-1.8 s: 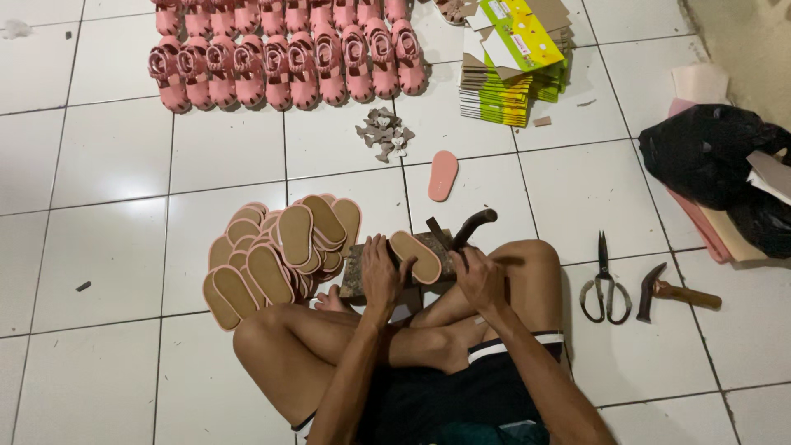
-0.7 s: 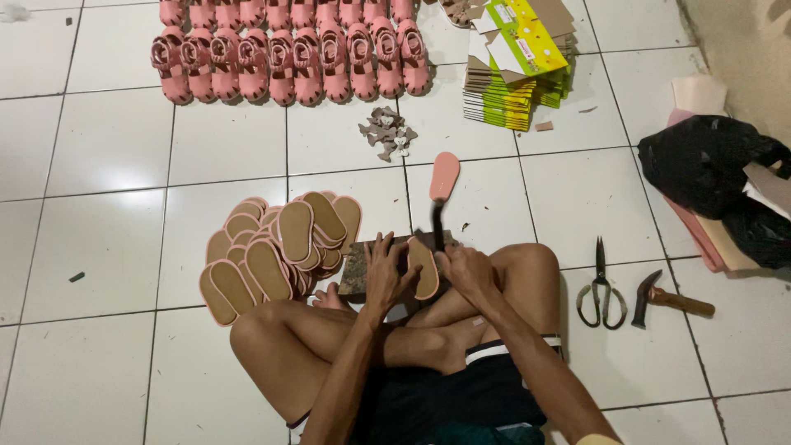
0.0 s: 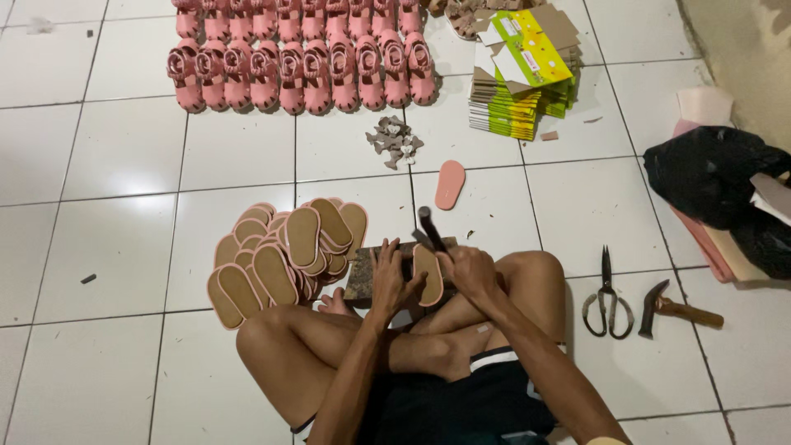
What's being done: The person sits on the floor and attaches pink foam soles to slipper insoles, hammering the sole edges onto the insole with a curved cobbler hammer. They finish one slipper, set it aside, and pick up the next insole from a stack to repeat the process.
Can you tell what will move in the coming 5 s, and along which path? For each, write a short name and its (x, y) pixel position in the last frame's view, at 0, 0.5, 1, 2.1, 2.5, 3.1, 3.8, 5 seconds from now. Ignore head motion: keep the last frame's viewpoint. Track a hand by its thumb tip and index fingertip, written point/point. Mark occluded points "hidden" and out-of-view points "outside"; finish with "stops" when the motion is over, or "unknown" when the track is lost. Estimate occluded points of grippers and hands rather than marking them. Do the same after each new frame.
curved dark cobbler hammer: (431, 231) (452, 235) (499, 261) (517, 291) (519, 254) (501, 269) (518, 276) (550, 290)
pink sole with tan insole: (428, 274) (428, 267) (421, 287) (413, 303) (414, 311) (424, 281) (439, 271) (432, 353)
left hand: (427, 273)/(409, 253) (440, 285)/(416, 256) (411, 297)/(408, 272) (417, 293)/(414, 282) (418, 295)/(411, 285) (401, 262)/(416, 261) (438, 316)/(451, 312) (425, 299)/(438, 310)
right hand: (436, 254)/(452, 263) (449, 262)/(459, 266) (455, 269)/(461, 281) (473, 305)/(469, 301) (467, 284)/(472, 285) (450, 295)/(461, 313) (461, 293)/(463, 296) (468, 316)/(487, 301)

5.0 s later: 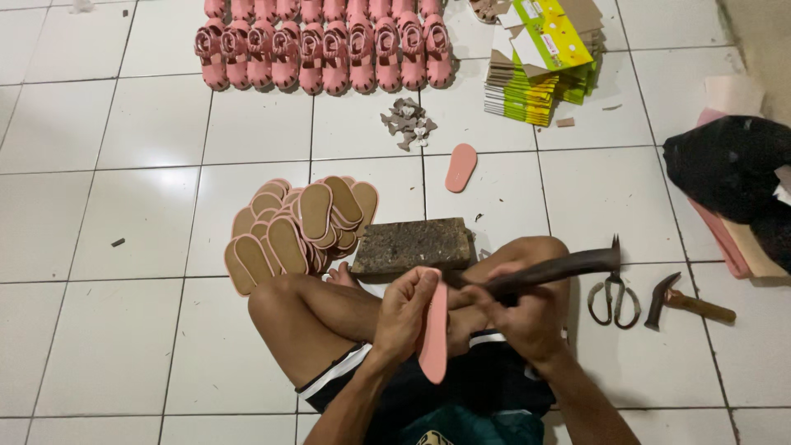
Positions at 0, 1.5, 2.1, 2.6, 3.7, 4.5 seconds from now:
curved dark cobbler hammer: (554, 269) (569, 280) (555, 306) (513, 260) (497, 237) (482, 271)
pink sole with tan insole: (433, 325) (453, 299) (459, 163) stops
pink sole with tan insole: (315, 211) (315, 211) (315, 211) (315, 211) (388, 233) (422, 287)
left hand: (429, 273)/(441, 286) (427, 284)/(418, 264) (439, 219)/(430, 204) (448, 382)/(471, 393) (388, 232)/(383, 217) (421, 270)/(423, 269)
right hand: (470, 292)/(490, 279) (496, 289)/(502, 280) (500, 302)/(507, 317) (468, 267)/(469, 270) (458, 225)/(469, 215) (434, 255)/(433, 249)

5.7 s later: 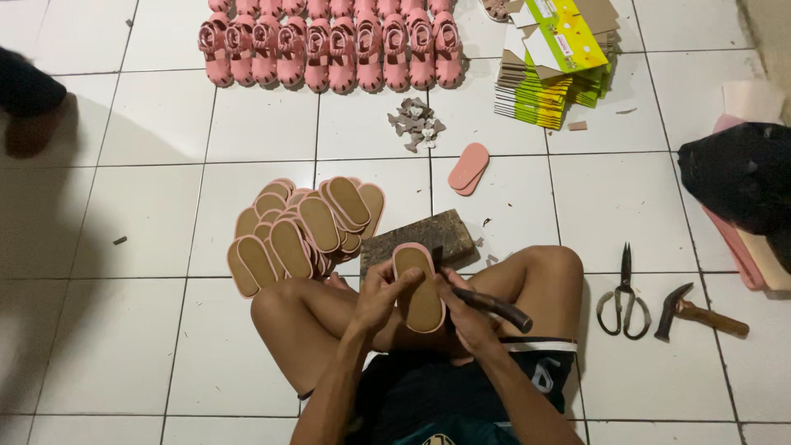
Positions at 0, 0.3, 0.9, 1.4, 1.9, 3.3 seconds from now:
curved dark cobbler hammer: (486, 303) (487, 333) (499, 284) (492, 311) (492, 317) (546, 277)
pink sole with tan insole: (418, 288) (388, 250) (423, 256) (413, 250) (404, 232) (419, 239)
left hand: (413, 272)/(420, 270) (370, 238)/(373, 235) (421, 274)/(420, 259) (415, 270)/(411, 252) (413, 253)/(404, 240) (568, 346)/(524, 271)
right hand: (438, 279)/(427, 277) (448, 311)/(442, 307) (461, 253)/(454, 255) (451, 277)/(443, 277) (450, 296)/(447, 294) (544, 265)/(497, 237)

